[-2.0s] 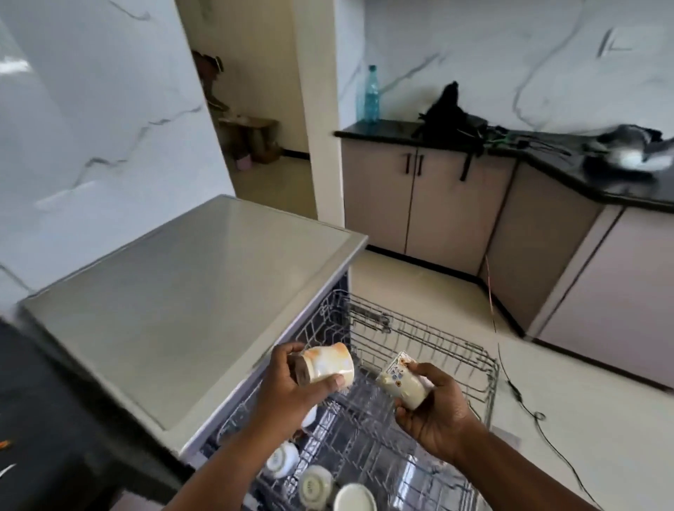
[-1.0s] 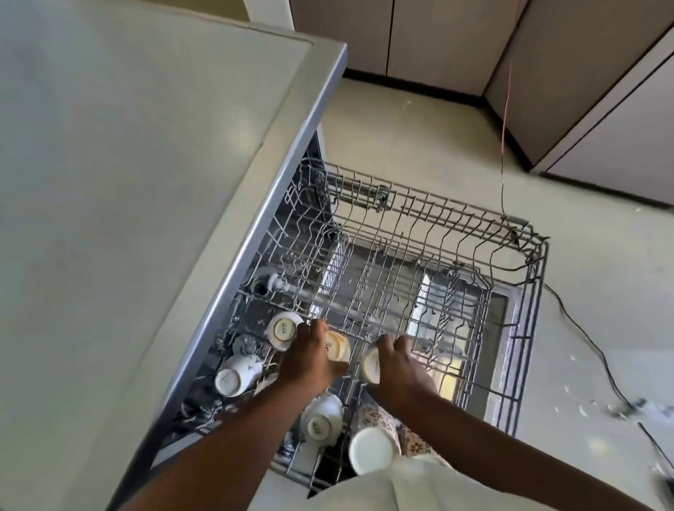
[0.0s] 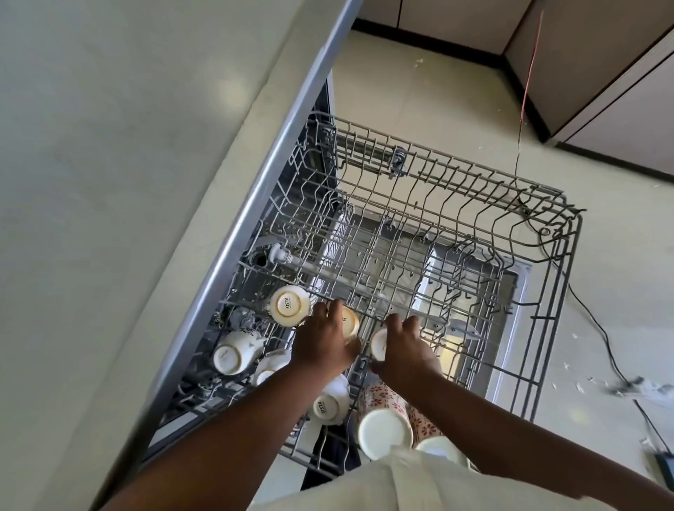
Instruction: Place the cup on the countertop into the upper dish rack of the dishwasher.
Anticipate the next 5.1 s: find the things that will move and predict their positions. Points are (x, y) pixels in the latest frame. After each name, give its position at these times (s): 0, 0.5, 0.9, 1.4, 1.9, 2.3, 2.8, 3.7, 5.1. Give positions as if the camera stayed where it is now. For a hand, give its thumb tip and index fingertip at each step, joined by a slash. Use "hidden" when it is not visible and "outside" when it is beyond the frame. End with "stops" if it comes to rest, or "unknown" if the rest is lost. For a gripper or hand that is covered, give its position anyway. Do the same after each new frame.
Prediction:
left hand: (361, 333)/(339, 297) (362, 337)/(334, 288) (363, 341)/(343, 302) (368, 338)/(331, 295) (310, 441)/(266, 363) outside unknown
right hand: (369, 362)/(390, 319) (374, 367)/(391, 319) (379, 370)/(392, 320) (394, 371)/(417, 313) (363, 391)/(373, 287) outside outside outside outside

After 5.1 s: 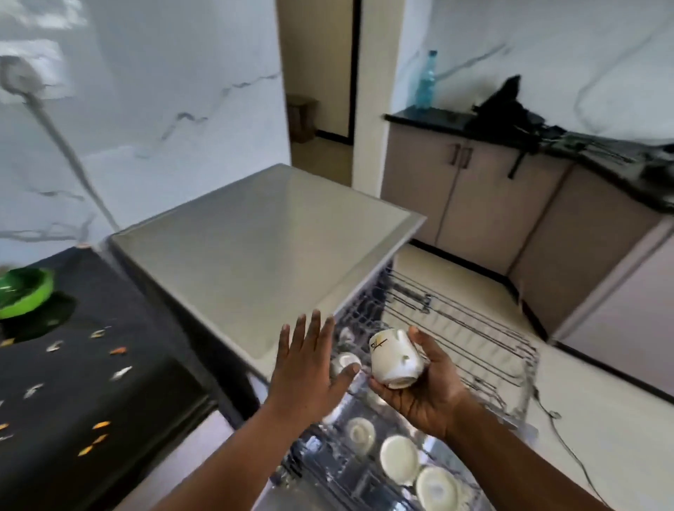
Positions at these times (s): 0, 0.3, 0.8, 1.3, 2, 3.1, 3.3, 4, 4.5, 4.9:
wide white teacup: (396, 357) (496, 392) (476, 438) (455, 441) (449, 436) (456, 446) stops
left hand: (356, 363)/(326, 335) (443, 381)/(411, 354) (445, 404)/(430, 367) (432, 410)/(429, 374) (429, 414)/(427, 381) (447, 418)/(423, 380) (435, 416)/(397, 404) (261, 471)/(224, 438) outside outside
right hand: (402, 331)/(371, 347) (498, 379)/(485, 385) (465, 439)/(488, 426) (439, 436)/(466, 430) (431, 430)/(466, 418) (450, 433)/(462, 388) (442, 422)/(442, 371) (251, 463)/(276, 401) outside/(97, 460) outside/(8, 427)

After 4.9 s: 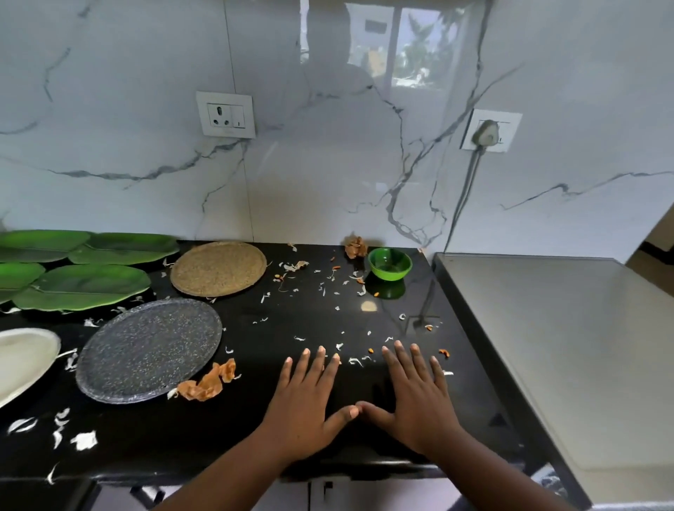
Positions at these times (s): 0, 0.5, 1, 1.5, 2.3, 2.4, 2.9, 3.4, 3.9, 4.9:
small green bowl: (390, 264) (390, 264) (387, 260) (386, 264) (462, 343) (494, 375) outside outside outside outside
left hand: (356, 406)/(336, 347) (383, 330)/(360, 294) (379, 306)/(357, 273) (383, 291)/(354, 264) (408, 351)/(383, 294) (426, 370)/(404, 311) outside outside outside outside
right hand: (358, 400)/(384, 356) (384, 306)/(410, 272) (375, 271)/(405, 243) (382, 277)/(398, 242) (510, 330)/(425, 323) (551, 364)/(455, 349) outside outside outside outside

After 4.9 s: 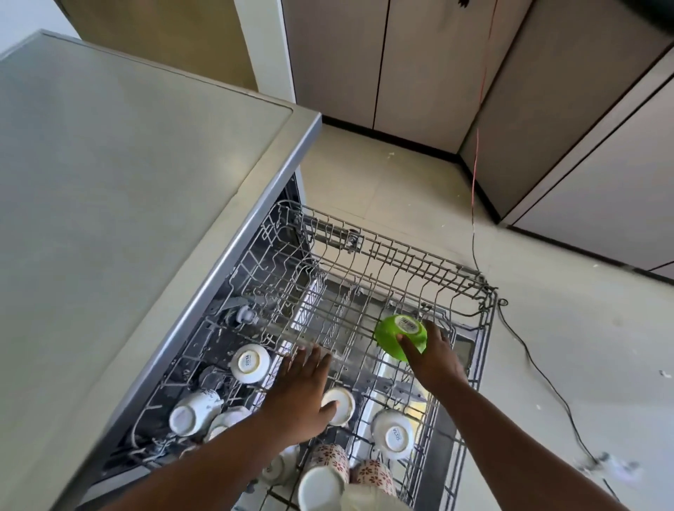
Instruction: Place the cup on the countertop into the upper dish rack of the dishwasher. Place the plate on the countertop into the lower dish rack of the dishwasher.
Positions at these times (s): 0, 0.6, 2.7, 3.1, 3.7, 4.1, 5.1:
small green bowl: (400, 336) (235, 266) stops
grey wire upper dish rack: (326, 353) (326, 353) (309, 340) (256, 313) (165, 266) (135, 250) (172, 265)
left hand: (338, 395)/(331, 344) (454, 499)/(403, 441) unknown
right hand: (400, 334)/(425, 320) (496, 441)/(491, 387) (467, 293)/(450, 282) unknown

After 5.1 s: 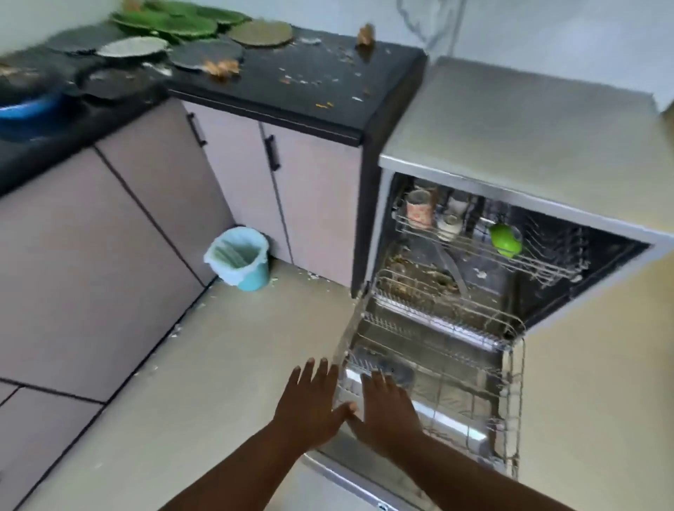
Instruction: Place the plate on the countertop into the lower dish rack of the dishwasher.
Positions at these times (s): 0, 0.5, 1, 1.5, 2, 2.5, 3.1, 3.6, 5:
grey speckled plate: (205, 54) (205, 54) (205, 54) (205, 54) (205, 54) (203, 52) (203, 54) (188, 44) (205, 44)
tan speckled plate: (261, 33) (261, 33) (261, 33) (261, 33) (261, 33) (261, 33) (261, 33) (260, 28) (283, 25)
left hand: (356, 398)/(334, 365) (48, 358)/(87, 318) (83, 230)/(100, 211) (136, 102)/(136, 105) (152, 17)/(159, 36) (153, 22)/(166, 47) (171, 36)/(175, 42) (160, 24)/(166, 32) (167, 37)/(184, 39)
right hand: (345, 403)/(361, 366) (90, 380)/(139, 347) (113, 256)/(163, 243) (151, 109)/(189, 101) (197, 51)/(226, 46) (227, 38)/(239, 43) (240, 40)/(239, 49) (259, 31)/(263, 38) (278, 42)/(278, 38)

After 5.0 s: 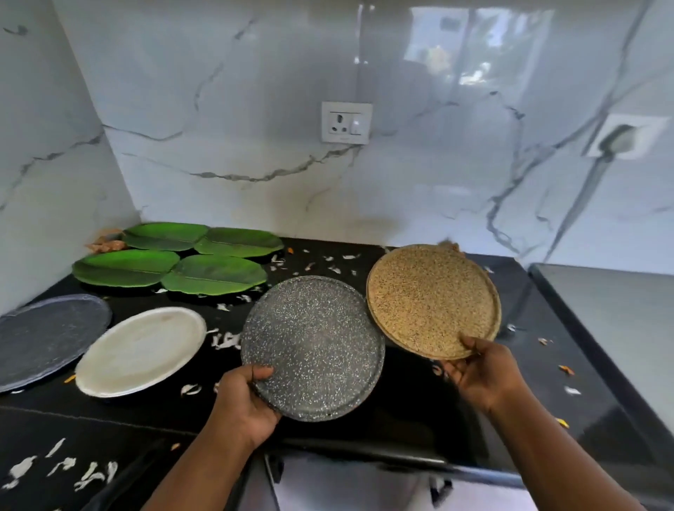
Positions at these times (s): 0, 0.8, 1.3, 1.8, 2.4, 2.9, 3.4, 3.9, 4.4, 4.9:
grey speckled plate: (313, 348) outside outside outside outside outside outside outside outside outside
tan speckled plate: (433, 301) outside outside outside outside outside outside outside outside hidden
left hand: (272, 378)/(282, 353) outside outside outside outside outside outside outside outside outside
right hand: (456, 340)/(451, 332) outside outside outside outside outside outside outside outside outside

